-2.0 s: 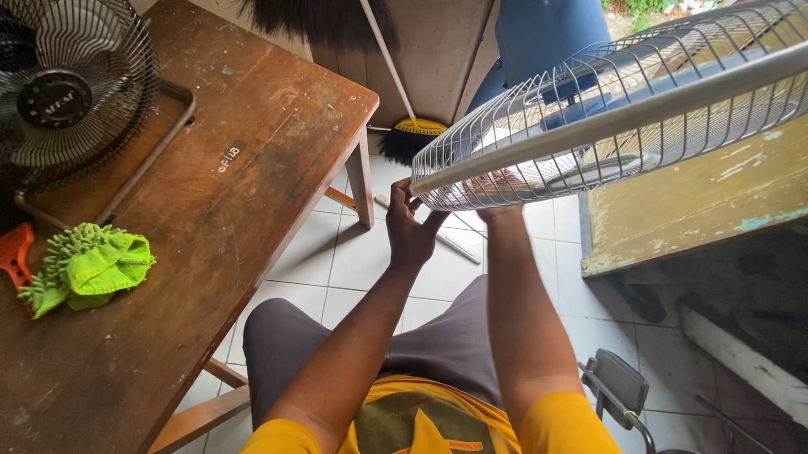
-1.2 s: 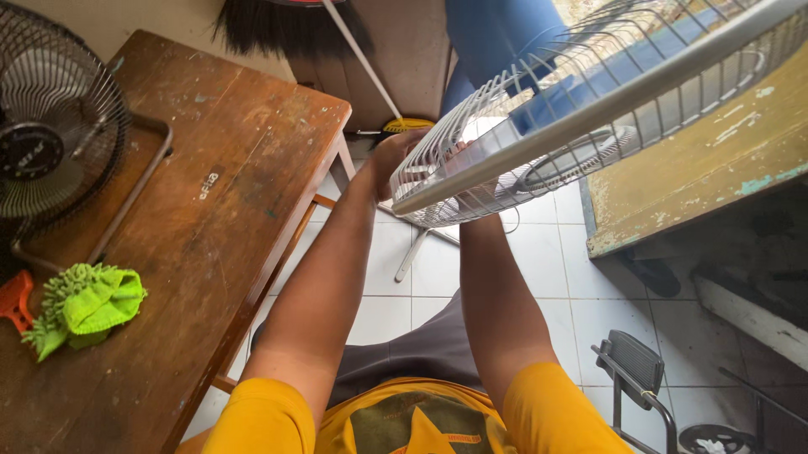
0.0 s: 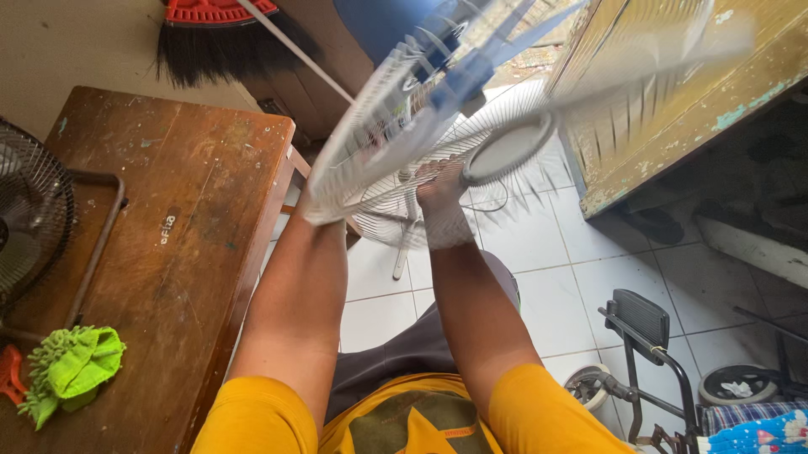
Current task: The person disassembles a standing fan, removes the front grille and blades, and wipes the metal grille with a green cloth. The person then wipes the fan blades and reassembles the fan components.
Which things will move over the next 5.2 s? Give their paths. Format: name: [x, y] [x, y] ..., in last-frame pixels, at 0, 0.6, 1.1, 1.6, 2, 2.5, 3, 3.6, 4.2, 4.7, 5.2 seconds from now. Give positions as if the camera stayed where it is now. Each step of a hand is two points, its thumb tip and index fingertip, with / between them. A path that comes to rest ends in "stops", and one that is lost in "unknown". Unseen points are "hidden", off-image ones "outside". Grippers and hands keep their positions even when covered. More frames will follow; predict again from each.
blue standing fan: [385, 76] [368, 80] stops
white plastic rim ring: [568, 107] [625, 255] [458, 220] [514, 228] [535, 193] [537, 174] [544, 181] [534, 202] [532, 205] [546, 201] [547, 207]
small yellow screwdriver: hidden [526, 179] [565, 239] [582, 322] [562, 313] [514, 335] [530, 318] [535, 336] [503, 311] [533, 313] [527, 307]
left hand: [362, 100]/[381, 100] [414, 201]/[418, 207] [355, 222]/[449, 255] [448, 228]/[453, 250] [477, 215]/[484, 241] [498, 225]/[505, 249] [513, 226]/[519, 251] [487, 195]/[489, 214] [497, 200]/[497, 218] [507, 197]/[508, 216] [514, 203]/[514, 222]
right hand: [456, 149]/[434, 133] [521, 170]/[489, 166] [550, 231]/[530, 240] [574, 299]/[552, 288] [556, 308]/[555, 324] [515, 332]/[523, 338] [530, 320]/[533, 323] [524, 323]/[516, 330] [503, 312]/[510, 304] [530, 309]/[530, 317] [530, 309]/[527, 308]

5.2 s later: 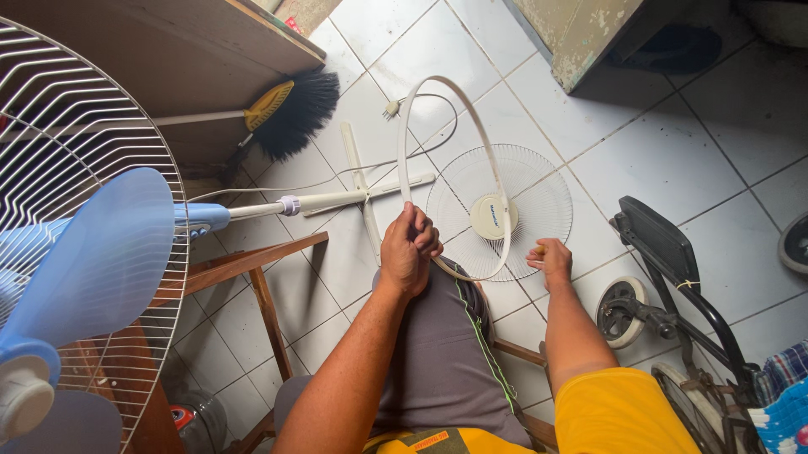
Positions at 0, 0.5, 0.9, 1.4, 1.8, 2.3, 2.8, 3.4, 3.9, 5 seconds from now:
white front fan grille: [496, 214] [493, 217] [495, 201] [551, 163] [578, 173] [651, 183] outside outside outside outside
white plastic rim ring: [454, 179] [431, 191] [411, 201] [354, 258] outside outside outside outside outside outside
small yellow screwdriver: [538, 237] [528, 235] [536, 213] [569, 195] [617, 179] [698, 203] hidden hidden [410, 344] [276, 434]
left hand: [405, 202]/[417, 227] [401, 206]/[413, 229] [393, 207]/[405, 231] [350, 282]/[376, 309] outside [365, 389]/[371, 361] outside outside outside outside
right hand: [540, 240]/[537, 239] [528, 243]/[527, 245] [537, 210]/[536, 216] [569, 205]/[570, 210] [612, 187]/[610, 190] [744, 168]/[713, 185] [593, 317]/[566, 325] [425, 284]/[446, 265] [371, 336]/[377, 332] [247, 423]/[248, 418]

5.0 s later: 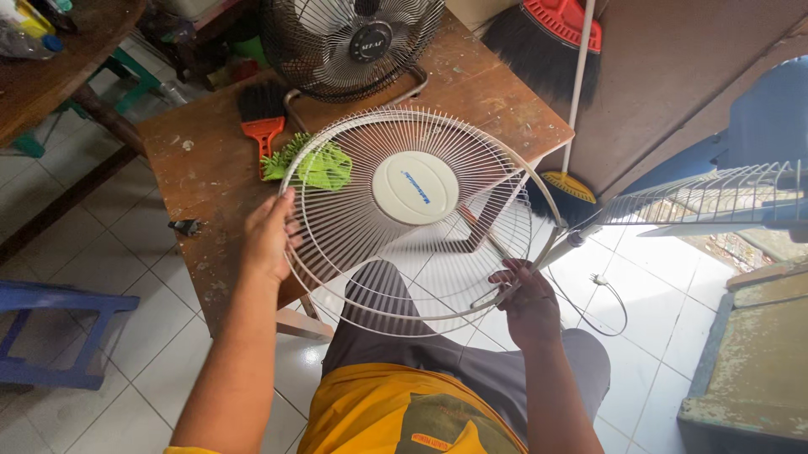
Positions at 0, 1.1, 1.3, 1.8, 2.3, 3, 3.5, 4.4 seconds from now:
blue standing fan: [745, 158] [745, 158] [745, 158] [745, 158] [745, 158] [745, 158] [745, 158] [770, 175]
white front fan grille: [410, 208] [322, 202] [320, 197] [319, 193] [338, 191] [425, 179] stops
white plastic rim ring: [423, 214] [337, 220] [337, 214] [334, 208] [355, 205] [446, 195] stops
blue three-blade fan propeller: [776, 227] [776, 227] [776, 227] [776, 227] [776, 227] [776, 227] [776, 227] outside
small yellow screwdriver: [505, 290] hidden hidden [403, 337] [404, 324] [532, 302] [747, 331] [795, 288]
left hand: [289, 194]/[295, 195] [240, 140]/[216, 124] [216, 151]/[194, 136] [219, 162]/[180, 145] [379, 218]/[341, 147] [573, 336]/[576, 267] [598, 289]/[597, 255] [666, 253]/[671, 249]
right hand: [525, 270]/[510, 264] [376, 319]/[361, 318] [403, 315]/[385, 311] [382, 312]/[367, 303] [392, 293]/[376, 295] [539, 309]/[514, 305] [749, 293]/[761, 287] [788, 243]/outside

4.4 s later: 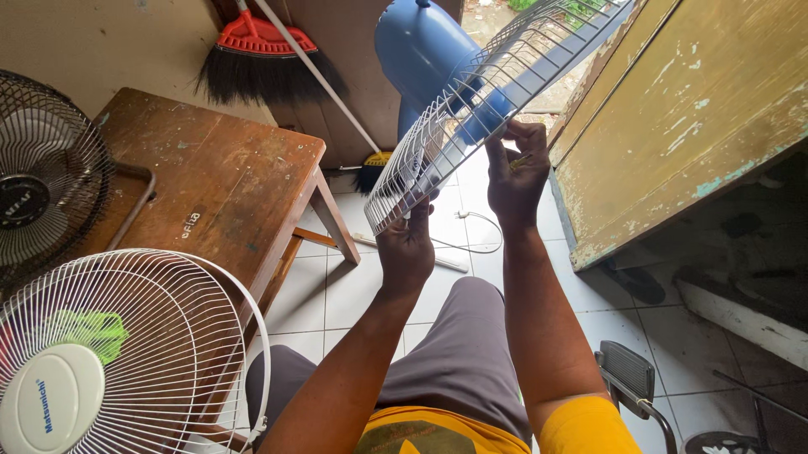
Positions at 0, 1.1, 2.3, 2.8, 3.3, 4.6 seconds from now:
blue standing fan: [448, 88] [456, 96] [450, 90] [450, 86] [443, 91] [468, 98]
round white blade nut: [500, 134] [497, 147] [498, 145] [498, 141] [485, 151] [360, 282]
small yellow screwdriver: [519, 161] [520, 174] hidden [511, 178] [524, 169] hidden
left hand: [425, 204]/[433, 193] [423, 206]/[432, 196] [428, 209]/[436, 201] [427, 207]/[435, 199] [424, 206]/[434, 202] [371, 278]/[376, 262]
right hand: [490, 133]/[502, 125] [493, 147]/[511, 138] [516, 141]/[510, 145] [544, 156]/[517, 147] [496, 151]/[504, 139] [440, 198]/[439, 185]

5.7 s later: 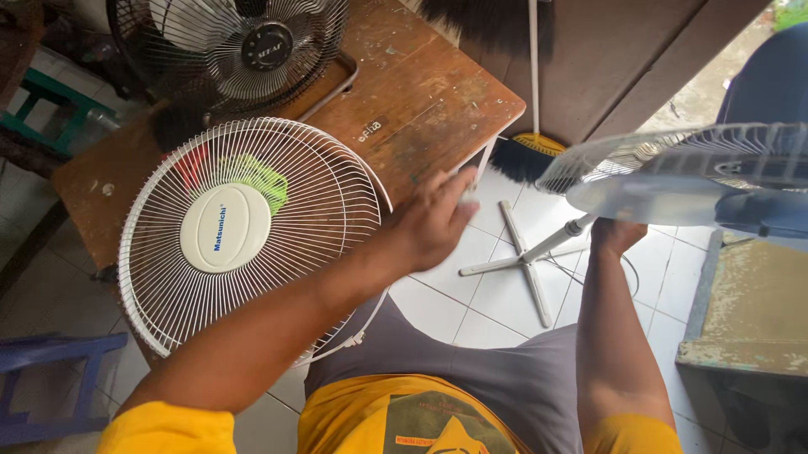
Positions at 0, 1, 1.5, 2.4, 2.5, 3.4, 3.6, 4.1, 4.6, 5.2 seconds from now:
blue three-blade fan propeller: [751, 211] [751, 211] [751, 211] [751, 211] [754, 202] [739, 228] [727, 250] [697, 314] [564, 325] [502, 301]
round white blade nut: [466, 197] [413, 137] stops
small yellow screwdriver: hidden [486, 207] [370, 172] [384, 186] stops
left hand: [472, 204]/[470, 171] [409, 171]/[390, 117] [405, 238]/[375, 170] [712, 248]/[703, 158] [722, 233]/[711, 169] [762, 235]/[736, 200] [772, 261]/[724, 172] [686, 353]/[706, 248] [477, 305]/[464, 290] [468, 334]/[482, 327]
right hand: [618, 186]/[623, 188] [484, 221]/[492, 191] [388, 197]/[388, 171] [714, 239]/outside [734, 234]/outside [723, 237]/[772, 232] [715, 256]/[765, 252] [696, 320]/[736, 315] [567, 349]/[590, 333] [543, 344]/[583, 324]

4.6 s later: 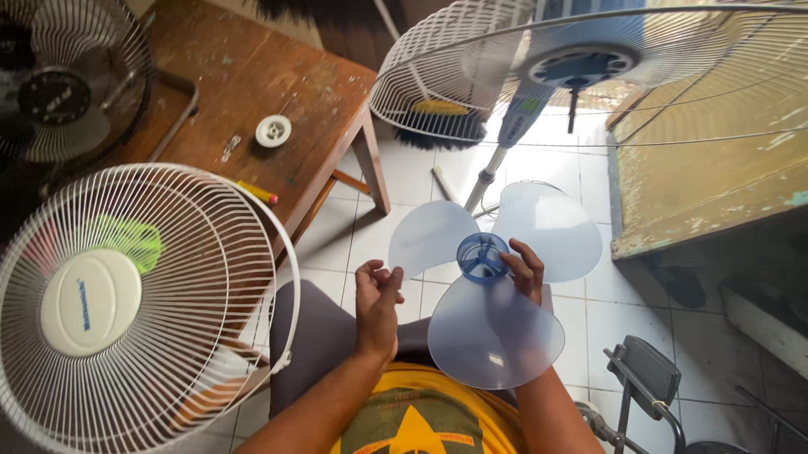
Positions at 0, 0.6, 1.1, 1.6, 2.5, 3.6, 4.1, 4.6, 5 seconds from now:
white front fan grille: [120, 305] [120, 305] [120, 305] [120, 305] [120, 305] [60, 349] [14, 378] outside outside
white plastic rim ring: [149, 306] [149, 306] [149, 306] [149, 306] [149, 306] [104, 348] [84, 370] [61, 383] [63, 380]
blue three-blade fan propeller: [484, 257] [420, 258] [423, 266] [420, 260] [384, 270] [363, 225] [345, 219] [231, 135] [207, 154]
left hand: [399, 271]/[386, 262] [399, 302]/[412, 290] [401, 302]/[414, 293] [411, 300]/[416, 285] [377, 317]/[378, 291] [145, 412]/[184, 363] outside outside outside
right hand: [494, 278]/[503, 257] [471, 283]/[494, 251] [504, 255]/[520, 234] [461, 263]/[479, 231] [458, 310]/[431, 292] [424, 261]/[406, 241] [414, 247]/[394, 228] [284, 154]/[264, 138] [261, 227]/[244, 220]

